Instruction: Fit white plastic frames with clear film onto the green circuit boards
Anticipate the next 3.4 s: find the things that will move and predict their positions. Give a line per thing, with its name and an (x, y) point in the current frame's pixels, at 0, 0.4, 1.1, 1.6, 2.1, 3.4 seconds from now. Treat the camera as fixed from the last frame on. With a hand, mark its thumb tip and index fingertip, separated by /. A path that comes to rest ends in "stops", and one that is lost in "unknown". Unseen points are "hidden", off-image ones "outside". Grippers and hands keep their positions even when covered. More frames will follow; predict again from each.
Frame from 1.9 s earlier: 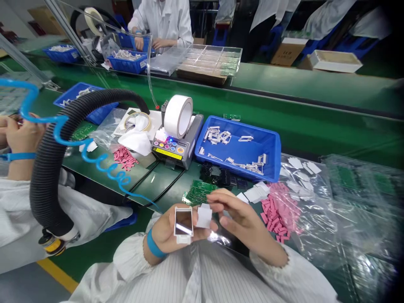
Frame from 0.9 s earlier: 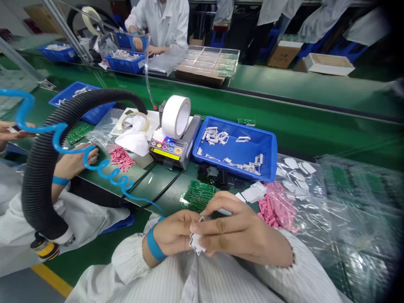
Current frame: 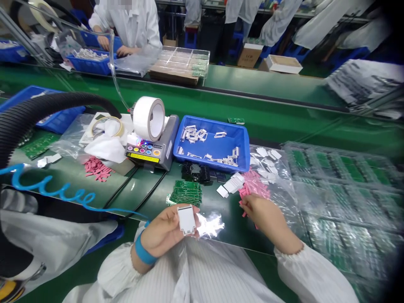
small LCD in white plastic frame: (186, 220) (184, 218) (162, 220) (160, 218) (142, 215) (132, 214)
white square backing sheet: (186, 221) (184, 220) (162, 221) (159, 219) hidden hidden
pink rubber connector strip: (242, 204) (201, 214) (164, 208) (166, 213) hidden hidden
left hand: (179, 215)/(195, 209) (177, 215)/(193, 208) (160, 216)/(172, 217) (156, 217)/(165, 197) (141, 227)/(144, 210) (129, 214)/(140, 205)
right hand: (245, 203)/(246, 210) (207, 207)/(205, 214) (163, 208)/(161, 209) (162, 229)/(159, 209) (134, 226)/(142, 218) (135, 226)/(137, 233)

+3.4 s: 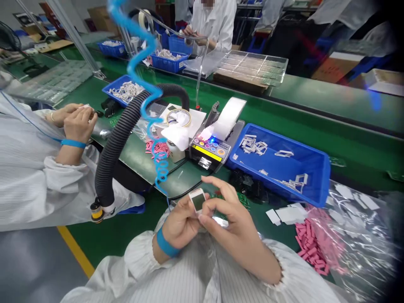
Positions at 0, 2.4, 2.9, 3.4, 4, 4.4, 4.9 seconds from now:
green circuit board with framed display: hidden outside outside outside (210, 210) (189, 206) (193, 208)
right hand: (203, 213)/(205, 221) outside unknown

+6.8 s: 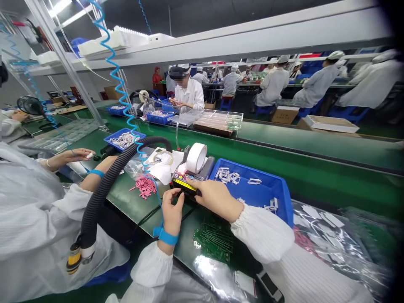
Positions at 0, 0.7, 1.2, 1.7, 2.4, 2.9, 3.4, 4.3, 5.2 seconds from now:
crumpled strip of clear tape: hidden hidden hidden (185, 194) (185, 195) (185, 194) (169, 196) (156, 196) (167, 199)
left hand: (182, 193)/(181, 190) (188, 192)/(183, 188) (187, 191)/(184, 190) (187, 193)/(185, 199) (170, 190)/(165, 205) (187, 187)/(182, 200) (162, 193)/(157, 216) (152, 200)/(145, 210) (182, 207)/(168, 181)
right hand: (198, 196)/(186, 179) (195, 195)/(187, 181) (202, 196)/(195, 180) stops

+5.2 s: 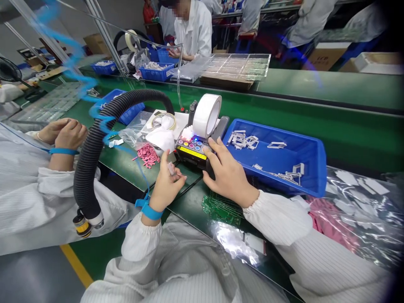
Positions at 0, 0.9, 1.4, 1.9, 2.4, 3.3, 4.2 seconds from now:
left hand: (189, 177)/(171, 149) (198, 160)/(170, 142) (194, 161)/(183, 156) (185, 170)/(170, 156) (180, 169)/(182, 172) (177, 171)/(175, 175) (183, 167)/(182, 173)

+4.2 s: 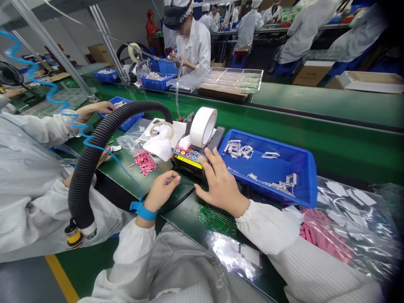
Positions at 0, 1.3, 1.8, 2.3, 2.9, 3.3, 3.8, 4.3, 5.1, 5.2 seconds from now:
crumpled strip of clear tape: hidden (181, 179) hidden hidden hidden hidden hidden hidden hidden (179, 193)
left hand: (180, 176)/(179, 182) (181, 183)/(179, 181) (184, 179)/(183, 173) (192, 171)/(192, 170) (194, 172)/(194, 171) (193, 171)/(196, 172) (195, 172)/(192, 171) (194, 171)/(196, 172) (178, 179)/(180, 181) (174, 184)/(176, 185)

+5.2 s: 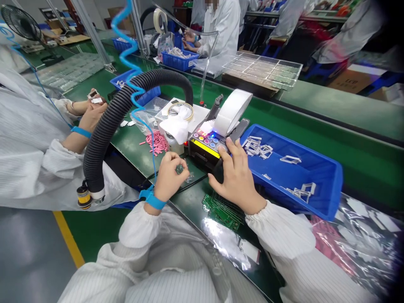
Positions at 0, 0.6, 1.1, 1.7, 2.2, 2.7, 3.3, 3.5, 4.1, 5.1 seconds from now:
green circuit board with framed display: hidden hidden (275, 262) (275, 262) (275, 262) (273, 257) (260, 243) (223, 217) (175, 206) (196, 233)
left hand: (185, 168)/(187, 170) (188, 171)/(184, 175) (176, 167)/(182, 170) (255, 259)/(260, 253) (282, 273)/(279, 262) (273, 266)/(270, 272) (256, 248)/(264, 228) (212, 209)/(225, 206) (165, 188)/(178, 188) (182, 223)/(205, 219)
right hand: (211, 173)/(217, 145) (211, 172)/(217, 145) (219, 168)/(218, 147) (269, 195)/(269, 170) (303, 242)/(294, 231) (274, 259)/(282, 264) (257, 245)/(266, 250) (219, 225)/(228, 220) (207, 159)/(209, 166) (197, 230)/(199, 245)

